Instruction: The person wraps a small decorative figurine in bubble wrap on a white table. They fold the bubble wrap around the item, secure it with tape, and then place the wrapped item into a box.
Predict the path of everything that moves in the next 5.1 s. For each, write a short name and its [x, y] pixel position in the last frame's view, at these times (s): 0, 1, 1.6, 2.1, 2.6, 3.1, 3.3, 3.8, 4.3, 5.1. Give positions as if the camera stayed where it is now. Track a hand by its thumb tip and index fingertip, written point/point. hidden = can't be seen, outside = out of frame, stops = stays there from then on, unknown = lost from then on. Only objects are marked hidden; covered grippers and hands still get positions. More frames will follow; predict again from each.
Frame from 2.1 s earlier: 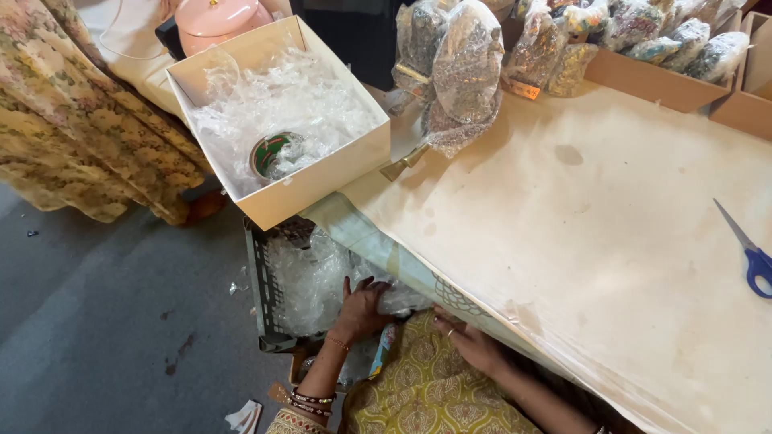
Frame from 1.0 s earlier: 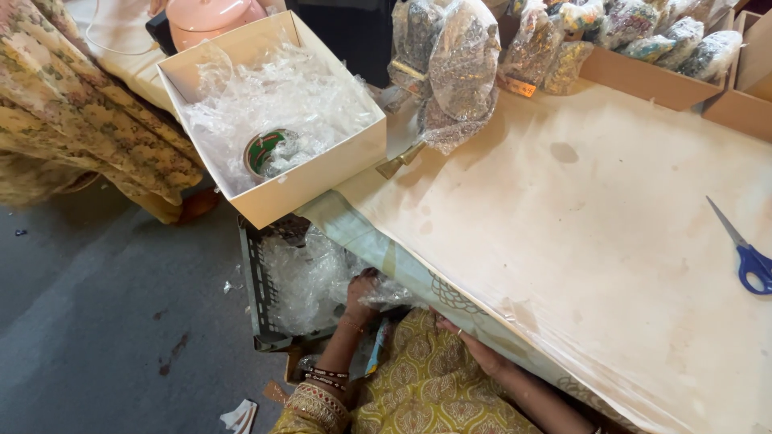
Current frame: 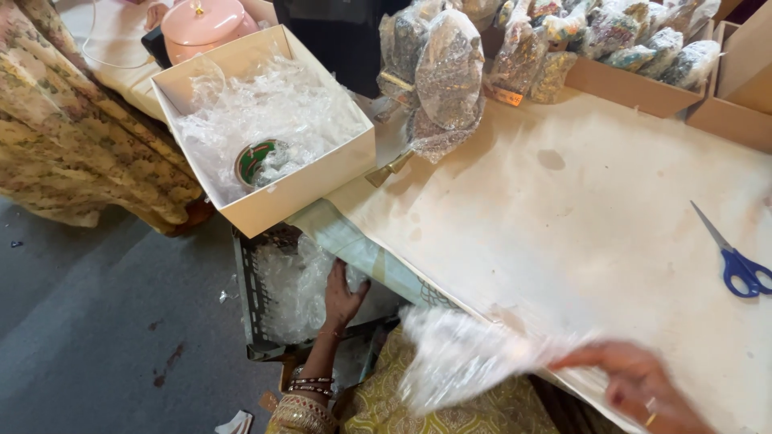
clear bubble wrap sheet: [464, 354] [602, 218] [625, 197] [627, 207] [636, 205] [632, 191] [634, 193] [653, 216] [639, 225] [621, 225]
left hand: [367, 283]/[340, 256] [579, 191]/[564, 186] [605, 203]/[603, 152] [607, 197]/[603, 135] [622, 222]/[613, 213] [616, 220]/[623, 215] [613, 219]/[632, 221] [613, 260]/[618, 262] [633, 229]/[622, 233] [596, 200]/[588, 164]
right hand: [609, 379]/[565, 369] [671, 229]/[665, 221] [709, 225]/[746, 204] [637, 239]/[643, 224] [662, 229]/[661, 222] [648, 232]/[652, 219] [656, 232]/[654, 218] [720, 222]/[706, 218] [683, 221]/[669, 225] [691, 223]/[679, 223]

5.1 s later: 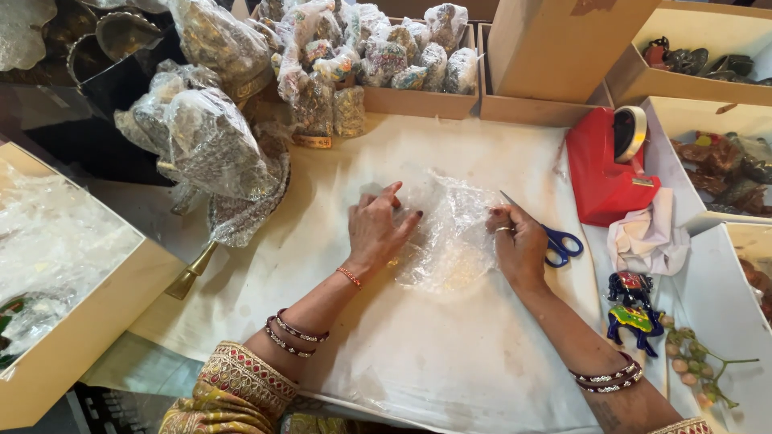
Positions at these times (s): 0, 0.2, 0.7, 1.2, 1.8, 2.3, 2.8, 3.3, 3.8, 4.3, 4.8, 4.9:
clear bubble wrap sheet: [446, 231] [443, 233] [442, 230] [450, 234] [449, 258] [441, 258] [445, 253] [426, 210] [427, 212] [438, 207] [437, 201] [438, 201]
left hand: [418, 216]/[401, 185] [408, 216]/[398, 201] [415, 203]/[407, 197] [418, 211]/[416, 199] [448, 248]/[436, 228] [418, 211]/[413, 209] [423, 212]/[425, 206] [385, 187]/[388, 191] [381, 185]/[380, 195] [414, 214]/[415, 194] [420, 236]/[415, 216] [420, 236]/[416, 222]
right hand: [496, 211]/[489, 213] [496, 214]/[490, 209] [497, 212]/[495, 215] [491, 213]/[505, 184] [471, 231]/[475, 225] [477, 224]/[476, 220] [484, 216]/[486, 218] [441, 256]/[447, 244] [455, 244]/[459, 235] [452, 249]/[454, 234] [480, 225]/[495, 206] [480, 227]/[491, 211]

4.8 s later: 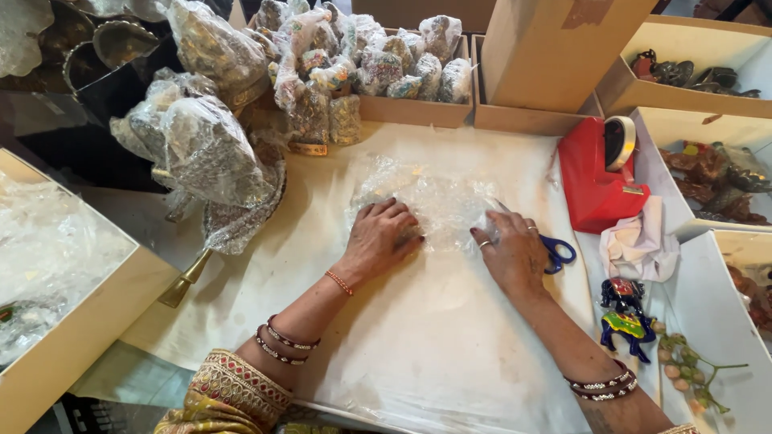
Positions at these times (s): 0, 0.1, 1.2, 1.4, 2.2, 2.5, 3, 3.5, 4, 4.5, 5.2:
clear bubble wrap sheet: [434, 207] [435, 207] [448, 235] [433, 246] [419, 247] [420, 254] [425, 261] [427, 263] [425, 258] [433, 264] [434, 271]
left hand: [417, 242]/[412, 222] [417, 242]/[413, 228] [418, 224]/[410, 225] [414, 228]/[413, 214] [388, 206]/[384, 205] [400, 215]/[388, 217] [411, 220]/[395, 223] [408, 222]/[398, 224] [398, 211]/[406, 203] [409, 222]/[403, 221] [412, 226]/[404, 230]
right hand: [476, 231]/[491, 213] [477, 233]/[487, 217] [500, 219]/[496, 210] [452, 247]/[458, 230] [457, 248]/[462, 234] [448, 257]/[453, 230] [461, 249]/[462, 246] [463, 237]/[470, 211] [467, 238]/[467, 218] [477, 228]/[482, 228] [471, 234]/[476, 232]

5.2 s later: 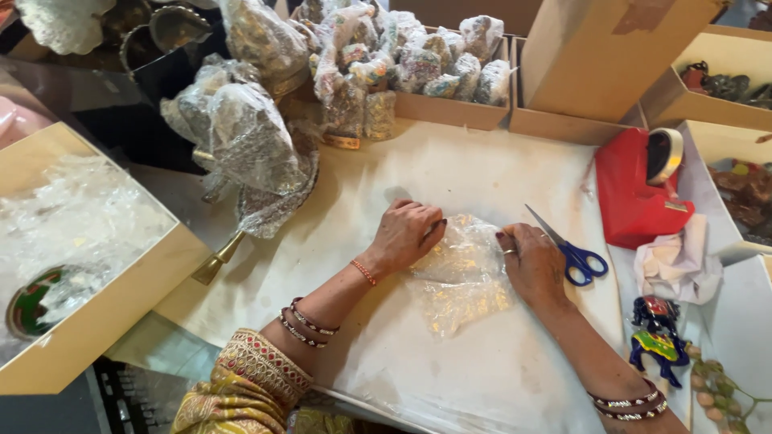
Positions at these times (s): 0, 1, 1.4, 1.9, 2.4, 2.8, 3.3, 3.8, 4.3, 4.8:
clear bubble wrap sheet: [461, 270] [468, 266] [465, 267] [472, 264] [465, 242] [463, 229] [470, 237] [454, 208] [448, 184] [456, 202]
left hand: [441, 224]/[433, 227] [447, 226]/[439, 223] [439, 210]/[439, 210] [455, 222]/[452, 204] [432, 202]/[427, 199] [411, 189]/[403, 189] [438, 204]/[435, 182] [449, 234]/[455, 232] [450, 249]/[461, 236] [452, 243]/[451, 240]
right hand: [501, 236]/[506, 235] [502, 237]/[508, 229] [501, 240]/[503, 226] [517, 230]/[518, 232] [496, 240]/[501, 226] [484, 254]/[484, 244] [495, 240]/[499, 241] [501, 236]/[501, 222] [485, 242]/[489, 219] [483, 249]/[487, 226]

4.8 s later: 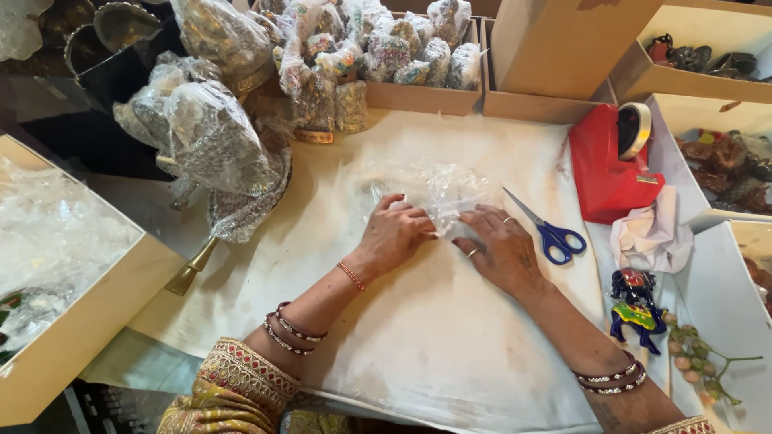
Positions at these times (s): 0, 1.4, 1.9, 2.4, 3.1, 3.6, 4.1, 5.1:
clear bubble wrap sheet: [432, 193] [436, 185] [436, 190] [449, 207] [437, 189] [427, 203] [423, 214] [431, 237]
left hand: [431, 234]/[430, 231] [396, 198]/[398, 196] [389, 196]/[399, 189] [418, 245]/[430, 245] [393, 212]/[397, 216] [438, 244]/[439, 218] [405, 214]/[386, 174] [450, 274]/[460, 233]
right hand: [461, 238]/[463, 215] [498, 235]/[491, 220] [510, 224]/[498, 208] [478, 226]/[479, 215] [472, 226]/[484, 201] [452, 255]/[449, 237] [456, 247]/[471, 216] [488, 223]/[494, 211]

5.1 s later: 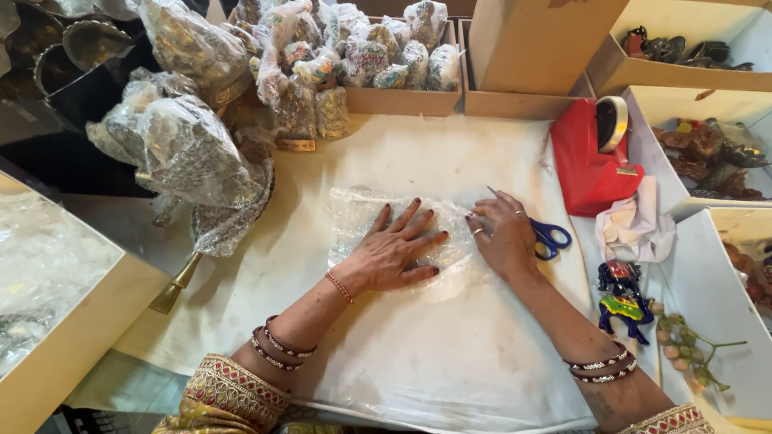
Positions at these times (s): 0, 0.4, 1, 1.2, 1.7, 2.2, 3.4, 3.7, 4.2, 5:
clear bubble wrap sheet: [416, 239] [428, 244] [425, 241] [419, 229] [410, 233] [408, 236] [442, 213] [412, 209] [425, 205] [432, 226]
left hand: [436, 275]/[444, 233] [440, 276]/[446, 229] [437, 278]/[436, 217] [434, 284]/[427, 215] [398, 229]/[386, 188] [398, 217]/[397, 178] [391, 208]/[394, 197] [362, 181]/[373, 186] [370, 201]/[348, 159] [413, 251]/[413, 220]
right hand: [471, 221]/[477, 210] [501, 198]/[506, 205] [487, 202]/[504, 179] [432, 258]/[435, 220] [430, 262]/[439, 214] [430, 252]/[446, 202] [505, 195]/[478, 195] [473, 223]/[475, 196] [499, 202]/[531, 172] [473, 213]/[480, 206]

